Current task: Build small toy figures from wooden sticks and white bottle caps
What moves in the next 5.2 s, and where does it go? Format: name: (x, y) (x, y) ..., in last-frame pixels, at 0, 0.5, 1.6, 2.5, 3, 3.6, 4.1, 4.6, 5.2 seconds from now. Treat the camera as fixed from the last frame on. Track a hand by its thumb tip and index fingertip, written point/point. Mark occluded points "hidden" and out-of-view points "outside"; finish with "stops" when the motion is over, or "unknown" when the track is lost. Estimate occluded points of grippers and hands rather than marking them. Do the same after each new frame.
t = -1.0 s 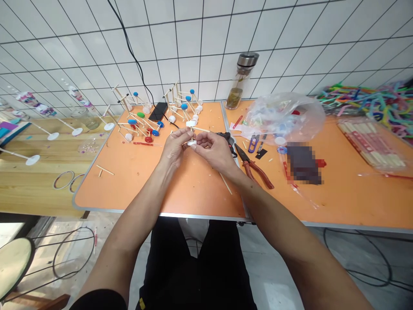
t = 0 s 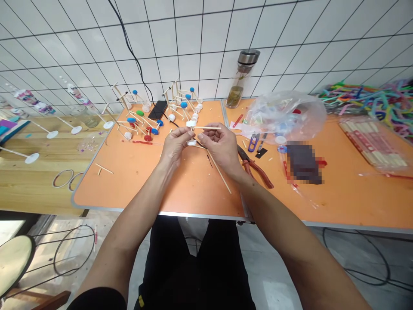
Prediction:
stick axle with two white bottle caps: (191, 133) (191, 134) (193, 136) (181, 126) (180, 125) (177, 124) (184, 125) (192, 129) (191, 129)
wooden stick: (206, 128) (207, 126) (208, 126) (188, 112) (189, 112) (185, 109) (193, 107) (203, 113) (204, 113)
wooden stick: hidden hidden hidden (189, 149) (189, 149) (184, 150) (201, 131) (209, 126) (207, 128)
left hand: (197, 131)/(191, 132) (196, 131)/(190, 132) (202, 134)/(195, 136) (184, 122)/(180, 126) (184, 123)/(179, 126) (182, 121)/(177, 125) (188, 123)/(183, 129) (197, 128)/(190, 132) (195, 128)/(191, 132)
right hand: (197, 134)/(203, 129) (195, 135)/(201, 131) (193, 144)/(197, 141) (210, 139)/(204, 139) (196, 146)/(193, 148) (197, 151)/(194, 153) (208, 133)/(210, 136) (208, 118)/(214, 122) (209, 118)/(213, 124)

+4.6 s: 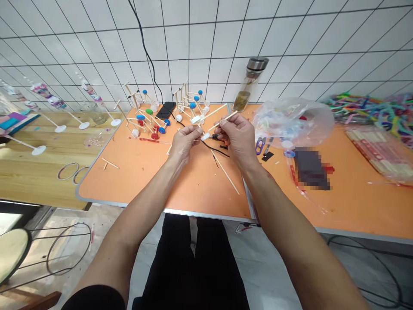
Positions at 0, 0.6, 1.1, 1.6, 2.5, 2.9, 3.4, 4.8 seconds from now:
wooden stick: (223, 121) (220, 122) (219, 120) (217, 120) (214, 122) (213, 122) stops
right hand: (218, 117)/(223, 121) (219, 117)/(222, 123) (224, 113)/(226, 123) (218, 116)/(221, 126) (217, 117)/(220, 123) (216, 117)/(220, 125) (214, 118)/(219, 126) (213, 119)/(216, 126)

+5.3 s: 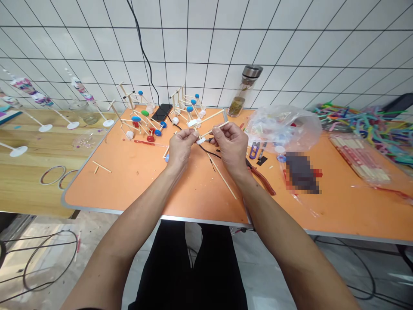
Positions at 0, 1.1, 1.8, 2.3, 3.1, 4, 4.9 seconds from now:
wooden stick: (210, 117) (211, 116) (211, 116) (212, 116) (207, 114) (205, 111) (190, 124)
wooden stick: (214, 130) (215, 129) (215, 129) (215, 129) (227, 128) (214, 139) (217, 136)
left hand: (201, 129)/(197, 133) (200, 130)/(197, 133) (201, 129)/(197, 134) (202, 129)/(197, 134) (200, 128)/(195, 132) (201, 127)/(195, 134) (193, 118)/(200, 124)
right hand: (213, 125)/(215, 132) (213, 125)/(215, 132) (213, 124)/(216, 132) (214, 124)/(215, 132) (230, 117)/(226, 129) (197, 136)/(204, 136) (205, 136)/(207, 135)

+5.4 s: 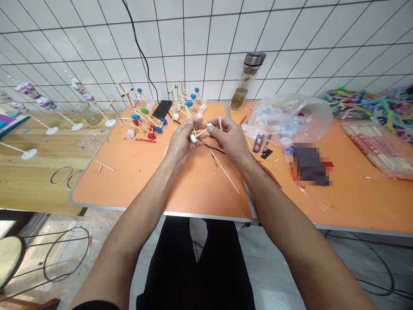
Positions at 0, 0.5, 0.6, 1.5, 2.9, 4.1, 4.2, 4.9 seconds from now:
wooden stick: (191, 120) (191, 120) (191, 120) (194, 120) (192, 121) (186, 120) (185, 120) (184, 127)
left hand: (196, 112)/(201, 120) (197, 114)/(200, 122) (196, 114)/(200, 122) (200, 118)/(201, 122) (202, 121)/(195, 127) (194, 116)/(187, 120) (190, 114)/(180, 111) (189, 113)/(184, 115)

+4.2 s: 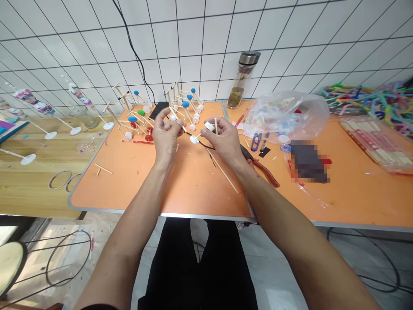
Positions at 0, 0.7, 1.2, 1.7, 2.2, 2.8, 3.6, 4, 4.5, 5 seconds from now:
stick axle with two white bottle caps: (201, 133) (204, 132) (203, 132) (202, 133) (202, 133) (202, 133) (202, 134) (202, 133) (202, 133) (198, 141)
left hand: (186, 115)/(176, 113) (185, 114)/(180, 116) (185, 112)/(182, 124) (195, 118)/(188, 128) (197, 120)/(188, 128) (198, 123)/(190, 130) (198, 123)/(190, 131) (197, 122)/(190, 131) (197, 122)/(190, 131) (190, 119)/(183, 128)
right hand: (198, 129)/(205, 126) (199, 127)/(207, 124) (199, 129)/(207, 125) (199, 129)/(205, 127) (199, 129)/(206, 126) (198, 130)/(206, 126) (197, 130)/(205, 126) (198, 129)/(205, 126) (198, 129)/(206, 126) (197, 140)/(200, 136)

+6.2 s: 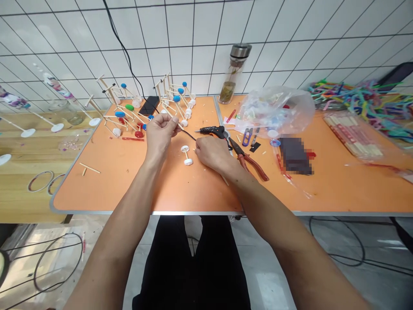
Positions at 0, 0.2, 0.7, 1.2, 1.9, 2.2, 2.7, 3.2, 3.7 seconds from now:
wooden stick: (172, 119) (173, 119) (172, 118) (170, 118) (165, 114) (166, 115) (161, 114) (164, 115) (164, 116)
black hot glue gun: (216, 132) (216, 132) (217, 132) (215, 128) (212, 102) (210, 106) (208, 103) (203, 107) (203, 108)
left hand: (182, 113)/(174, 123) (183, 112)/(174, 123) (182, 112)/(174, 123) (179, 110)/(173, 123) (173, 107)/(169, 118) (172, 107)/(168, 118) (167, 106)/(164, 116) stops
right hand: (200, 148)/(199, 150) (200, 145)/(200, 148) (227, 131)/(228, 131) (217, 137)/(222, 129) (208, 113)/(215, 116) (207, 103)/(210, 119) (208, 107)/(210, 118) (203, 113)/(205, 122) (205, 112)/(205, 124)

